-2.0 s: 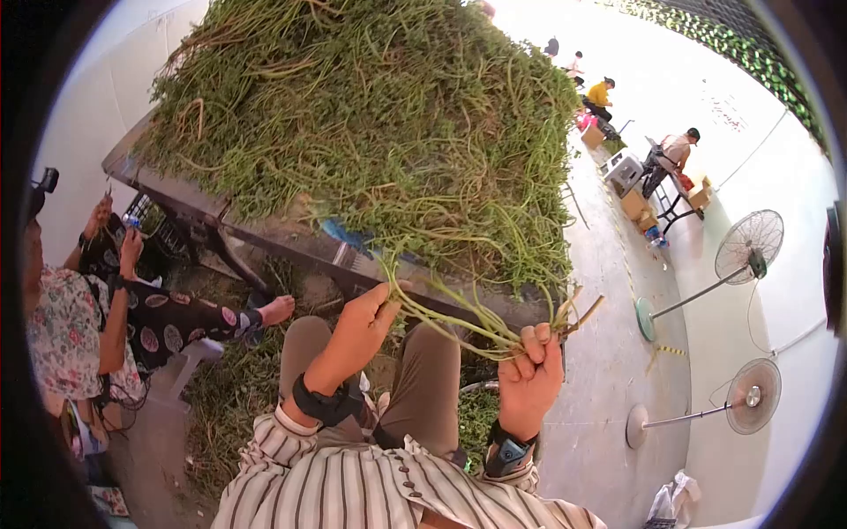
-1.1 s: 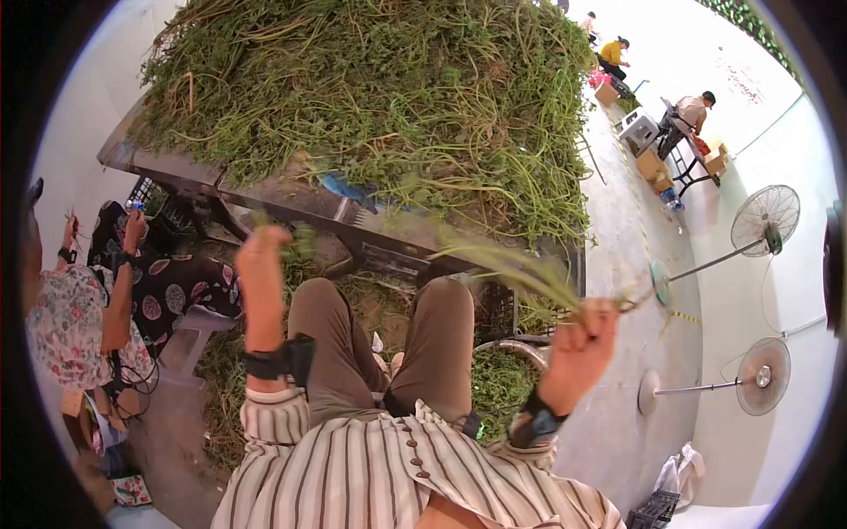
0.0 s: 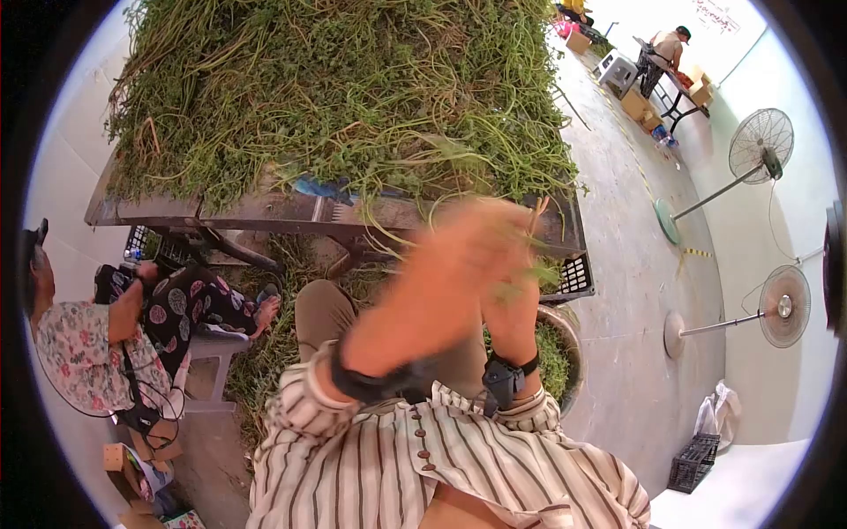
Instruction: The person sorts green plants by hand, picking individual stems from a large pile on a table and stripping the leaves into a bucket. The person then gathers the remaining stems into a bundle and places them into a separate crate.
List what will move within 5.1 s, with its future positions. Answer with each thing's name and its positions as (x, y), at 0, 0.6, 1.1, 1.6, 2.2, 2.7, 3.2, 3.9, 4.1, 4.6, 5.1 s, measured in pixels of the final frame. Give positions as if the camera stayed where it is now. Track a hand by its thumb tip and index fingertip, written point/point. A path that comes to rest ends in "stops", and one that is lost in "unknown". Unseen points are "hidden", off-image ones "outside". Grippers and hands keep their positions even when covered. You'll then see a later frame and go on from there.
long-stemmed green plant with pinkish root: (536, 218) (499, 238) (489, 256) (468, 270) (469, 271) (466, 269) (445, 256) (398, 274) (402, 267) (438, 263) (453, 256)
bundle of bare green stems: hidden hidden hidden hidden hidden hidden hidden hidden hidden (333, 261) (291, 255)
left hand: (517, 257)/(516, 235) (466, 277)/(454, 233) (377, 246)/(370, 214) (315, 240)/(333, 205) (325, 249)/(324, 239) (293, 241)/(302, 240) (350, 265)/(343, 232) (396, 276)/(407, 276) (370, 258)/(383, 260) (335, 261)/(346, 270) (297, 261)/(306, 259)
right hand: (519, 243)/(510, 233) (506, 246)/(494, 252) (537, 248)/(523, 251) (527, 267)/(511, 271) (537, 264)/(519, 270) (523, 260)/(507, 259) (485, 247)/(467, 244) (403, 293)/(402, 253) (412, 281)/(405, 256) (454, 255)/(437, 256) (503, 237)/(488, 238)

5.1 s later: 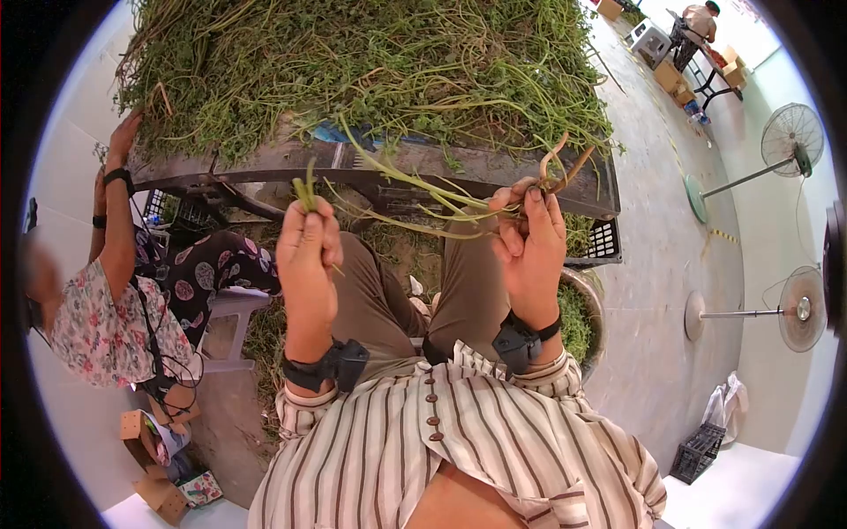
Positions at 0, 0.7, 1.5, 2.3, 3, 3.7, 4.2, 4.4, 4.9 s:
long-stemmed green plant with pinkish root: (487, 208) (470, 198) (480, 194) (547, 182) (455, 213) (444, 219) (442, 214) (436, 212) (495, 198)
bundle of bare green stems: (308, 205) (443, 255) (409, 254) (318, 225) (315, 220) (383, 233) (388, 241) (395, 247) (365, 221)
left hand: (315, 211)/(326, 209) (437, 244)/(442, 222) (413, 246)/(407, 234) (312, 202)/(329, 224) (315, 201)/(336, 217) (392, 225)/(382, 229) (400, 227)/(404, 234) (416, 243)/(411, 243) (376, 228)/(385, 230)
right hand: (542, 190)/(526, 190) (501, 204)/(488, 190) (450, 227)/(472, 200) (574, 195)/(571, 181) (455, 220)/(447, 214) (441, 228)/(432, 221) (437, 217)/(429, 214) (436, 221)/(428, 218) (495, 197)/(473, 207)

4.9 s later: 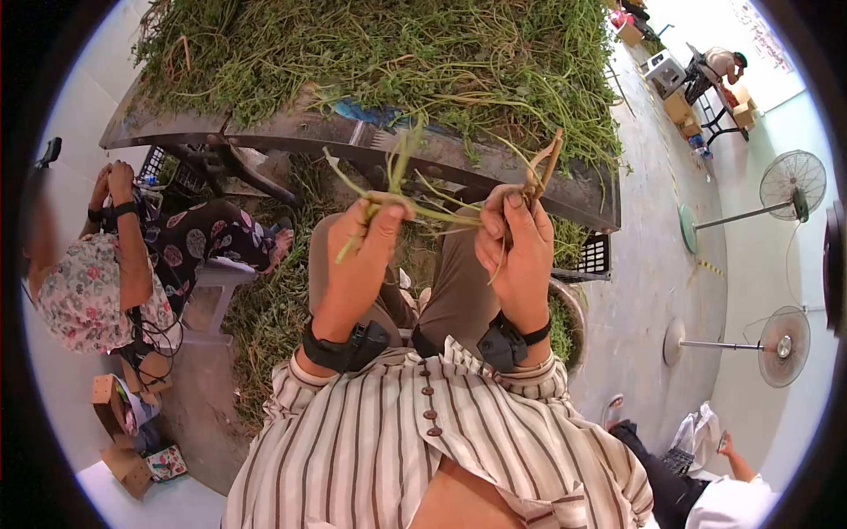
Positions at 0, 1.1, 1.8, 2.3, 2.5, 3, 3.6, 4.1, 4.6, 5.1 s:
long-stemmed green plant with pinkish root: (519, 196) (488, 226) (478, 203) (455, 217) (471, 200) (524, 200) (488, 205) (482, 208) (442, 213) (437, 154)
bundle of bare green stems: (386, 201) (420, 233) (408, 223) (411, 233) (426, 250) (379, 212) (402, 211) (404, 228) (379, 241) (192, 248)
left hand: (398, 209)/(404, 213) (428, 239)/(432, 232) (424, 218)/(417, 222) (424, 228)/(418, 223) (441, 243)/(433, 239) (391, 207)/(401, 218) (410, 211)/(405, 216) (407, 228)/(408, 221) (383, 239)/(383, 231) (164, 229)/(185, 232)
right hand: (519, 195)/(496, 202) (452, 222)/(457, 215) (457, 220)/(451, 228) (434, 238)/(434, 247) (453, 212)/(453, 221) (534, 197)/(520, 208) (478, 210)/(462, 205) (484, 225)/(461, 209) (454, 231)/(454, 226) (421, 181)/(417, 172)

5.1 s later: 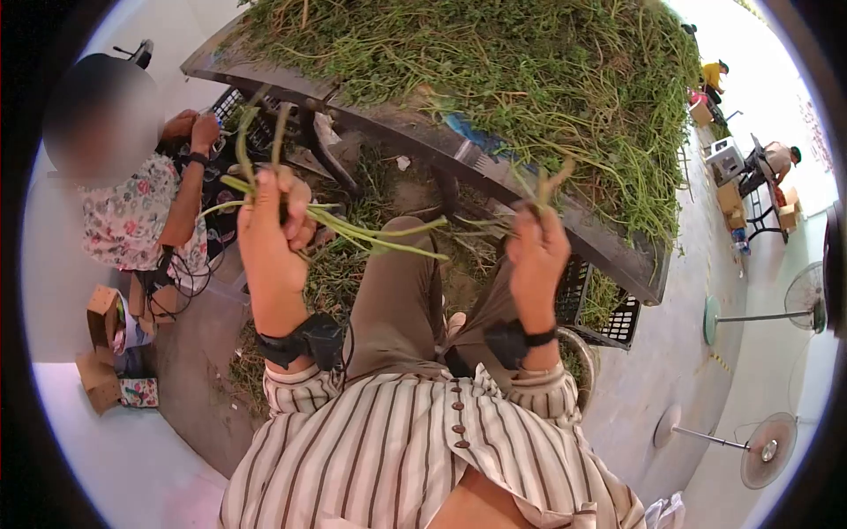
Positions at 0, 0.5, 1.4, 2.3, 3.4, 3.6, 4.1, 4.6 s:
bundle of bare green stems: (291, 201) (363, 201) (504, 262) hidden hidden hidden hidden hidden
left hand: (267, 170)/(288, 183) (384, 216)/(381, 202) (491, 290)/(485, 282) (499, 298)/(496, 302) (502, 312)/(501, 310) (496, 301)/(499, 288) (509, 277)/(512, 259) (683, 232)/(695, 215)
right hand: (522, 215)/(519, 205) (440, 222)/(438, 193) (535, 235)/(519, 248) (666, 320)/(670, 320) (668, 284)/(666, 278) stops

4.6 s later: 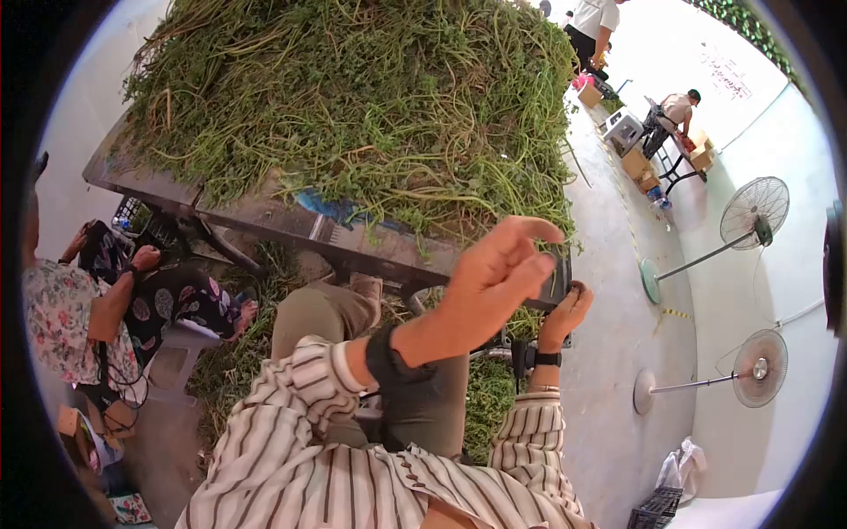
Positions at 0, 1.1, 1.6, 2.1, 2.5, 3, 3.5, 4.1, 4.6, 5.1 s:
leafy green plant: hidden hidden (421, 96) (477, 69) (493, 60) (405, 149) (410, 122) (443, 135) (447, 127) (438, 137)
left hand: (537, 253)/(553, 226) (258, 132)/(272, 116) (295, 128)/(311, 116) (359, 137)/(372, 126) (400, 146)/(422, 153) (384, 135)/(428, 149) (423, 164)/(442, 166) (432, 169)/(439, 187) (435, 177)/(438, 184) (424, 159)/(432, 184)
right hand: (577, 288)/(572, 284) (368, 148)/(364, 141) (457, 73)/(459, 73) (525, 47)/(524, 52) (535, 45)/(533, 50) (447, 198)/(440, 182) (474, 189)/(473, 169) (499, 137)/(501, 132) (440, 165)/(448, 171) (439, 160)/(441, 160)

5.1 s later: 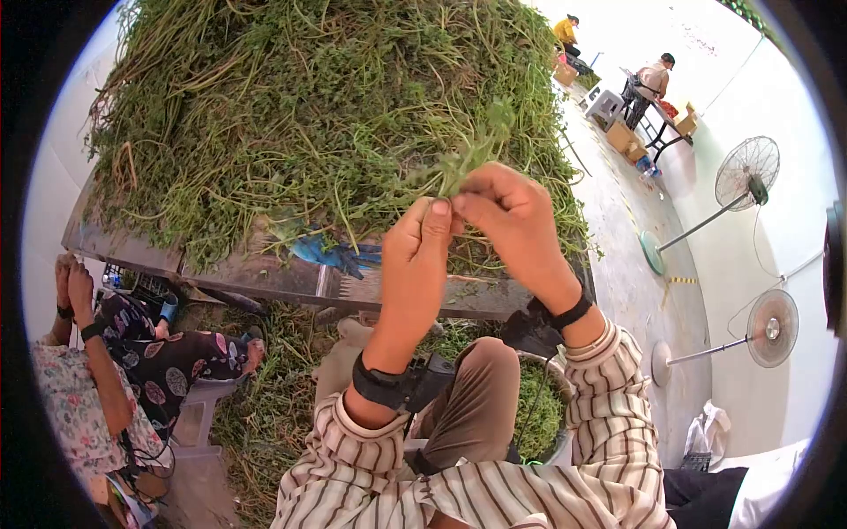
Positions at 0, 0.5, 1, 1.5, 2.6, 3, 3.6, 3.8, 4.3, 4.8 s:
leafy green plant: (457, 169) (439, 148) (434, 172) (408, 157) (416, 155) (406, 157) (388, 150) (392, 151) (402, 155) (386, 155)
left hand: (446, 201)/(456, 225) (408, 191)/(434, 225) (437, 210)/(456, 226) (419, 196)/(434, 221) (425, 196)/(438, 221) (421, 207)/(436, 227) (402, 202)/(416, 220) (408, 205)/(420, 222) (413, 207)/(425, 228) (400, 205)/(409, 224)
right hand: (462, 198)/(463, 196) (500, 176)/(486, 181) (452, 193)/(446, 201) (488, 183)/(476, 182) (478, 204)/(471, 183) (482, 213)/(475, 207) (544, 162)/(521, 159) (507, 164)/(483, 149) (492, 164)/(480, 167) (486, 170)/(464, 159)

